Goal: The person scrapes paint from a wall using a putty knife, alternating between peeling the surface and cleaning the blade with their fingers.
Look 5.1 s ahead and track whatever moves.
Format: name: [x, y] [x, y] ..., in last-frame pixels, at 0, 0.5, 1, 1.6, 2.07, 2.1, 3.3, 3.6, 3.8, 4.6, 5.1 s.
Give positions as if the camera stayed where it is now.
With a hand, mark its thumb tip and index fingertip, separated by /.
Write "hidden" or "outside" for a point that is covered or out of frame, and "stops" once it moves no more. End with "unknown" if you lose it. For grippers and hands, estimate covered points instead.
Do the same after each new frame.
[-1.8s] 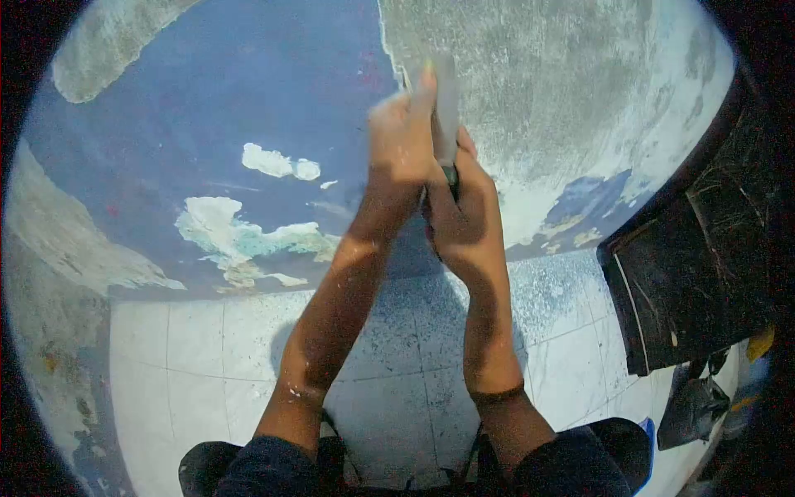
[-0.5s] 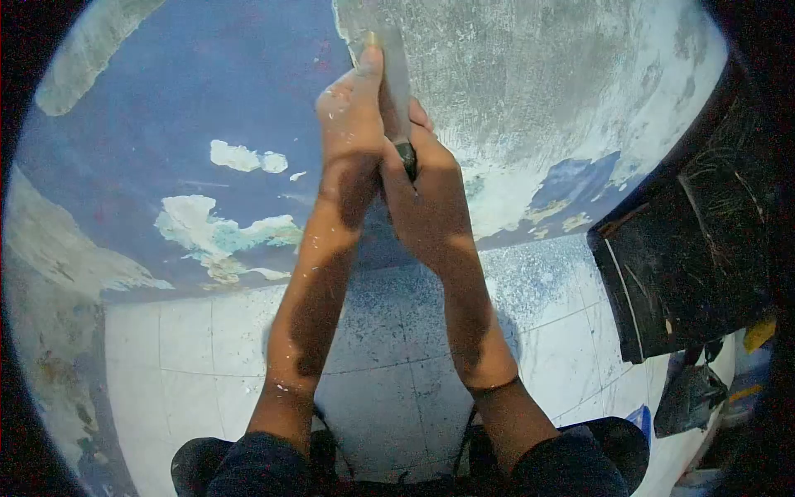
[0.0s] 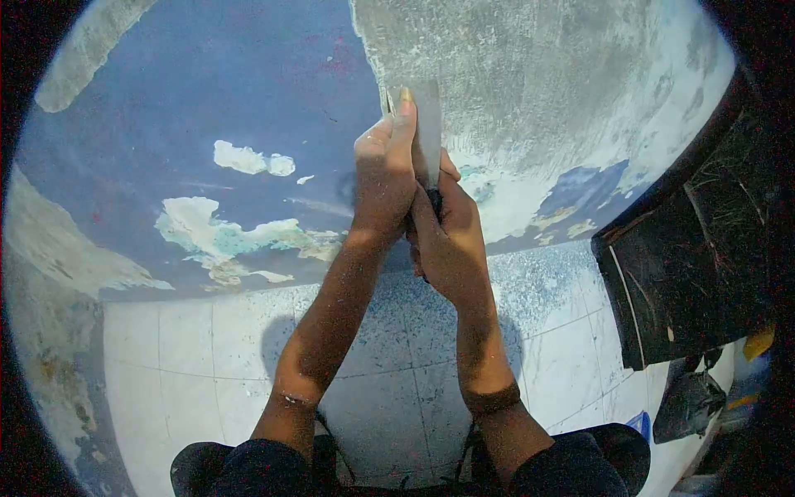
metal putty knife with black handle: [429, 162] [411, 108] [412, 124] [371, 72] [398, 52] [397, 51] [401, 1] [410, 41] [407, 23] outside [437, 38]
left hand: [402, 99]/[435, 143] [383, 39]/[416, 82] [390, 51]/[424, 96] outside/[384, 21] outside/[408, 5] outside/[410, 4] outside outside outside outside outside/[458, 9]
right hand: [412, 192]/[412, 180] [394, 128]/[393, 120] [394, 145]/[393, 134] [341, 71]/[339, 89] [376, 60]/[368, 83] [378, 59]/[370, 86] [372, 14]/[364, 42] [389, 52]/[380, 73] [382, 32]/[377, 61] outside/[347, 14] [424, 36]/[407, 52]

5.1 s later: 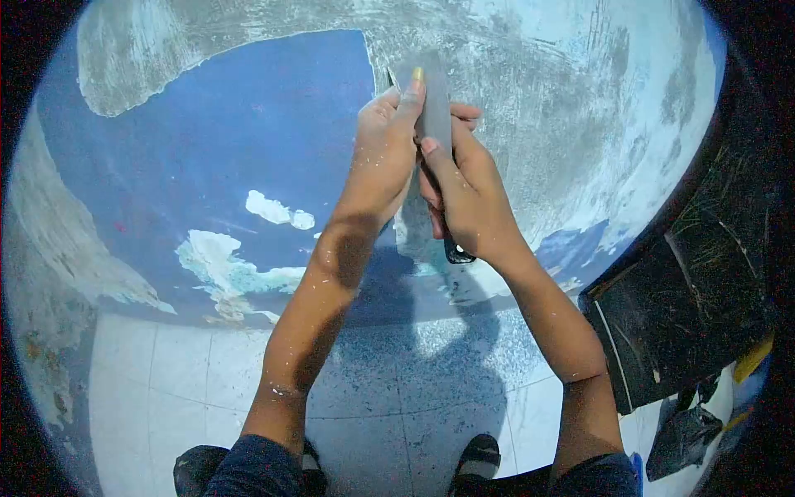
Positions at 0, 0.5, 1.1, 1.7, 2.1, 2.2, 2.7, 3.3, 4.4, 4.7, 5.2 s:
metal putty knife with black handle: [439, 134] [423, 141] [415, 145] [413, 173] [411, 175] [406, 175] [402, 168] [486, 271] [446, 291] [445, 290] [419, 276]
left hand: [422, 78]/[457, 107] [403, 84]/[438, 105] [402, 81]/[438, 117] [406, 109]/[431, 147] [400, 110]/[427, 140] [398, 107]/[425, 136] [397, 102]/[422, 140] [429, 309]/[447, 288] [420, 283]/[432, 289] [429, 280]/[438, 295] [405, 275]/[421, 278]
right hand: [429, 135]/[416, 144] [415, 148]/[407, 148] [399, 154]/[392, 138] [398, 181]/[393, 161] [393, 179]/[394, 158] [390, 176]/[389, 157] [384, 172]/[379, 154] [471, 276]/[463, 265] [446, 299]/[448, 299] [443, 300]/[444, 301] [423, 295]/[429, 279]

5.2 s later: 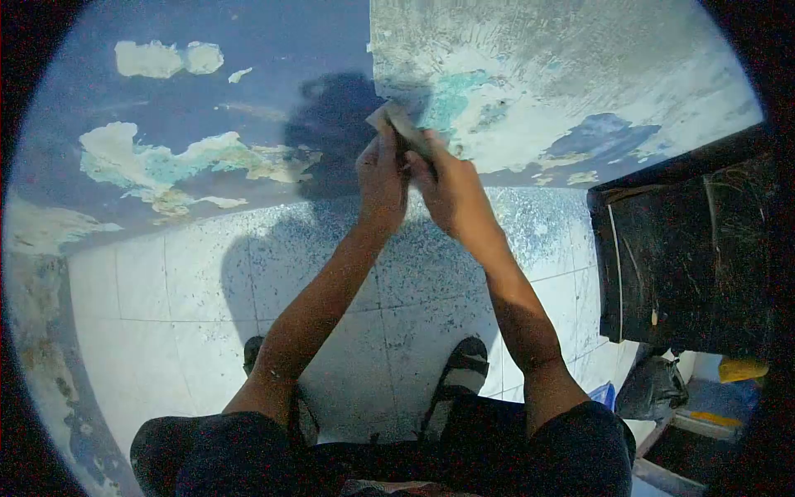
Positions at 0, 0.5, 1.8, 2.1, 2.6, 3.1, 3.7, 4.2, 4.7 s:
metal putty knife with black handle: [409, 134] [457, 151] [389, 140] [448, 150] [447, 153] [446, 154] [429, 162] [433, 167] [449, 158]
left hand: [388, 131]/[411, 137] [431, 130]/[458, 140] [359, 127]/[394, 128] [410, 127]/[445, 133] [406, 128]/[444, 141] [411, 127]/[444, 143] [411, 137]/[432, 149] [417, 147]/[427, 157] [430, 149]/[441, 153]
right hand: [415, 162]/[423, 139] [454, 169]/[453, 165] [397, 164]/[397, 135] [457, 181]/[454, 152] [459, 178]/[457, 154] [456, 186]/[457, 161] [442, 184]/[444, 159] [443, 186]/[446, 167] [452, 183]/[453, 165]

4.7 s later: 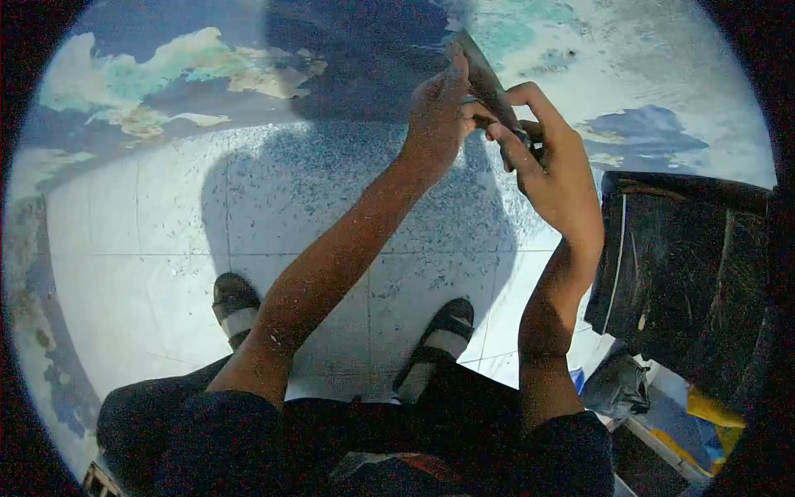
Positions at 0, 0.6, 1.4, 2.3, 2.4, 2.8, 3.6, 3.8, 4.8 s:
metal putty knife with black handle: [493, 98] [489, 97] [467, 105] [448, 104] [462, 117] [453, 114] [462, 99] [454, 116] [454, 106]
left hand: [470, 82]/[480, 90] [457, 65]/[478, 87] [438, 64]/[462, 78] [432, 57]/[444, 72] [452, 66]/[461, 83] [448, 71]/[462, 91] [461, 59]/[469, 82] [455, 71]/[461, 92] [453, 62]/[459, 91]
right hand: [494, 129]/[499, 108] [490, 128]/[497, 117] [469, 126]/[479, 111] [432, 120]/[439, 105] [444, 122]/[451, 102] [441, 116]/[453, 82] [441, 99]/[446, 75] [442, 110]/[446, 84] [433, 111]/[439, 80]

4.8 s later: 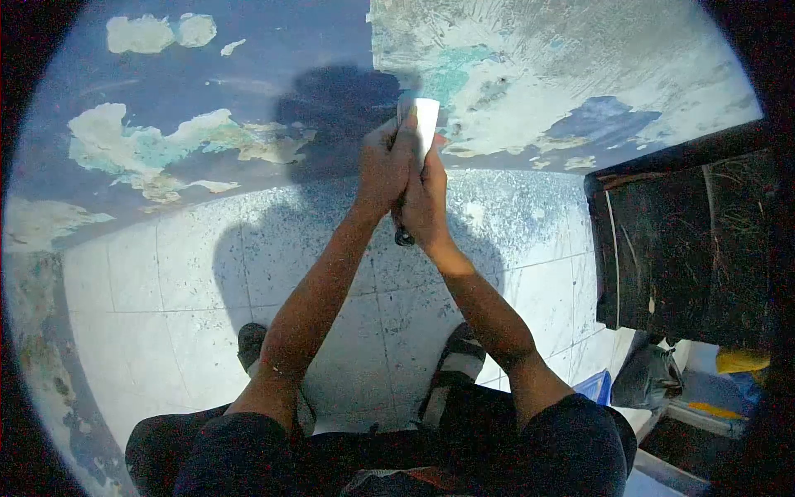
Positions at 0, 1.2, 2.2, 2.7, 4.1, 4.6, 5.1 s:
left hand: [411, 114]/[423, 136] [417, 105]/[423, 129] [419, 104]/[431, 114] [410, 111]/[421, 134] [409, 116]/[413, 138] [409, 107]/[418, 129] [401, 115]/[415, 138]

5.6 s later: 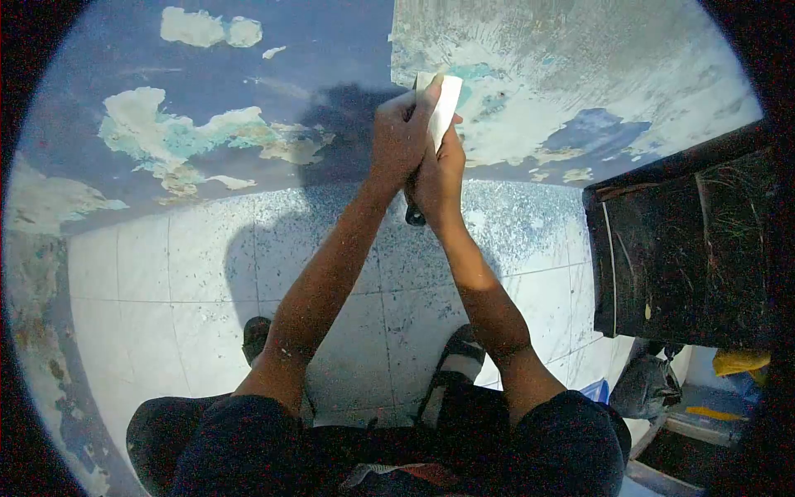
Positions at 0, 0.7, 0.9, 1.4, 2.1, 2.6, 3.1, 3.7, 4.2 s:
metal putty knife with black handle: [436, 132] [426, 152] [427, 151] [429, 149] [429, 146] [427, 136] [437, 151] [434, 148] [429, 146]
left hand: [436, 87]/[440, 116] [420, 116]/[424, 140] [425, 110]/[430, 135] [423, 108]/[436, 131] [422, 102]/[432, 128] [419, 91]/[438, 115] [427, 112]/[432, 142] [421, 107]/[439, 128] [418, 104]/[424, 135]
right hand: [426, 127]/[418, 115] [411, 158]/[412, 135] [412, 153]/[414, 131] [414, 148]/[422, 127] [410, 150]/[417, 125] [411, 136]/[414, 115] [427, 147]/[433, 124] [421, 144]/[433, 119] [413, 145]/[428, 117]

